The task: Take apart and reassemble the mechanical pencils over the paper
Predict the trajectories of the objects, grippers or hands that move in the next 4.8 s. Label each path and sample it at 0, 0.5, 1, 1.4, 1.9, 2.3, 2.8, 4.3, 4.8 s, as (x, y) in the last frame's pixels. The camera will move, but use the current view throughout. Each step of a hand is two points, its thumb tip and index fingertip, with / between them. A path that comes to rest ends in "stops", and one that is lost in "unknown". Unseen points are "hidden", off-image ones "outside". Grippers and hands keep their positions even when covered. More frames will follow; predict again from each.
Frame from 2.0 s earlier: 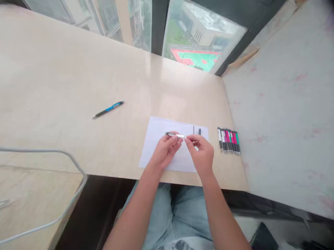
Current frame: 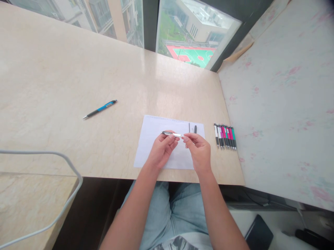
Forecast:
thin dark pen refill: (189, 128) (189, 128) (189, 128) (189, 128) (185, 131) (187, 133) (192, 140) (186, 134) (184, 134)
right hand: (184, 138)/(184, 136) (186, 138)/(184, 137) (186, 137)/(182, 137) (195, 135)/(192, 134) (192, 137)/(191, 131) (191, 138)/(189, 136) (203, 145)/(197, 144) (197, 133)/(194, 132) (194, 131)/(191, 133)

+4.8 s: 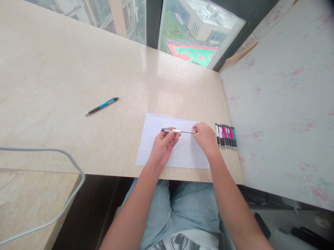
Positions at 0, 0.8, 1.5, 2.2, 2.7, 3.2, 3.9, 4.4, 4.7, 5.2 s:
white pen barrel with black clip: (171, 130) (171, 130) (174, 131) (173, 131) (172, 131) (173, 131) (174, 131) (175, 132) (176, 133) (178, 134)
black pen grip with metal tip: (199, 128) (199, 128) (199, 128) (199, 128) (203, 130) (212, 137) (202, 135) (193, 136) (194, 137) (196, 138)
left hand: (175, 132)/(174, 130) (174, 131)/(173, 129) (178, 133)/(176, 131) (176, 133)/(175, 130) (176, 133)/(175, 130) (176, 132)/(175, 130) (177, 133)/(176, 131) (178, 134)/(177, 132) (179, 134)/(178, 132) (180, 136)/(180, 133)
right hand: (196, 130)/(193, 132) (203, 134)/(203, 135) (194, 136)/(195, 135) (199, 135)/(201, 134) (206, 136)/(205, 136) (218, 139)/(218, 139) (208, 137)/(207, 137) (199, 138)/(199, 138) (199, 139)/(200, 139) (203, 136)/(202, 147)

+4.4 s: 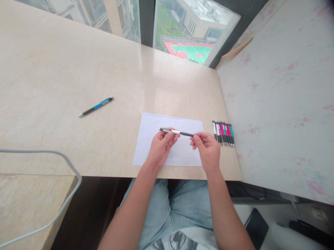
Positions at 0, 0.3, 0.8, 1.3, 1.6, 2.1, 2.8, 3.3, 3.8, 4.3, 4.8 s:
right hand: (195, 136)/(195, 136) (196, 137)/(196, 137) (199, 134)/(199, 145) (197, 141)/(195, 147) (199, 137)/(197, 143) (192, 138)/(191, 140) (190, 137)/(190, 136) stops

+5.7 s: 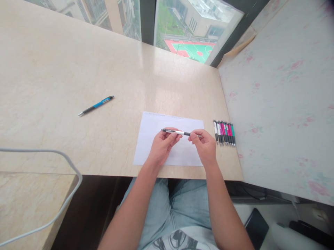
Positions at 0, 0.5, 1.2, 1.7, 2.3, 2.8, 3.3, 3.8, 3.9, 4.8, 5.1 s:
white pen barrel with black clip: (177, 132) (177, 132) (177, 132) (175, 132) (176, 135) (234, 144) (233, 142) (223, 138) stops
black pen grip with metal tip: (190, 134) (190, 135) (189, 134) (188, 134) (200, 142) (211, 151) (213, 146) (205, 141) (204, 141) (205, 140) (209, 141)
left hand: (177, 134)/(177, 131) (177, 133)/(177, 131) (177, 133)/(176, 131) (177, 133)/(176, 132) (184, 139)/(180, 139) (161, 134)/(163, 132) (154, 135)/(156, 133) stops
right hand: (191, 135)/(191, 135) (197, 135)/(195, 134) (195, 133)/(193, 135) (194, 133)/(192, 135) (182, 142)/(174, 130) (247, 139)/(234, 152) (253, 137)/(237, 147) (241, 133)/(225, 143) (240, 133)/(225, 143) (242, 132)/(226, 143) (222, 128)/(221, 123)

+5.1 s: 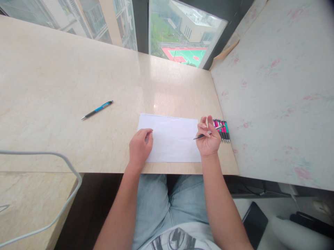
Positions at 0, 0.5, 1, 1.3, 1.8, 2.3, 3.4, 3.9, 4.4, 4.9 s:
white pen barrel with black clip: (213, 131) (207, 121) (195, 117) (194, 117) (194, 117) (195, 117) (200, 117) (204, 114) (205, 113) (201, 126)
black pen grip with metal tip: (200, 136) (193, 116) (184, 117) (184, 117) (184, 117) (184, 117) (188, 116) (191, 117) (196, 124) (198, 139)
right hand: (211, 123)/(210, 119) (194, 112)/(191, 115) (185, 109)/(184, 118) (183, 111)/(185, 120) (183, 112)/(186, 121) (185, 112)/(187, 120) (191, 111)/(189, 119) (197, 108)/(192, 113) (203, 110)/(197, 111) (198, 127)/(202, 118)

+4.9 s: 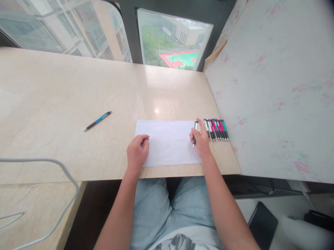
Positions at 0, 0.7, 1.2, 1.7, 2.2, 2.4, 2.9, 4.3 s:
white pen barrel with black clip: (196, 128) (192, 128) (199, 130) (197, 132) (206, 127) stops
black pen grip with metal tip: (194, 141) (191, 139) (195, 139) (198, 139) (208, 133) (208, 135) stops
left hand: (146, 141)/(149, 139) (146, 141)/(149, 139) (145, 141)/(148, 139) (146, 141)/(148, 139) (146, 141)/(148, 139) (145, 141)/(149, 139) (146, 142)/(149, 140) (101, 124)/(104, 119)
right hand: (193, 129)/(197, 119) (190, 133)/(193, 120) (204, 137)/(203, 130) (198, 142)/(199, 143) (208, 135)/(210, 136) (207, 136)/(210, 136) (188, 150)/(188, 155) (190, 149)/(189, 154)

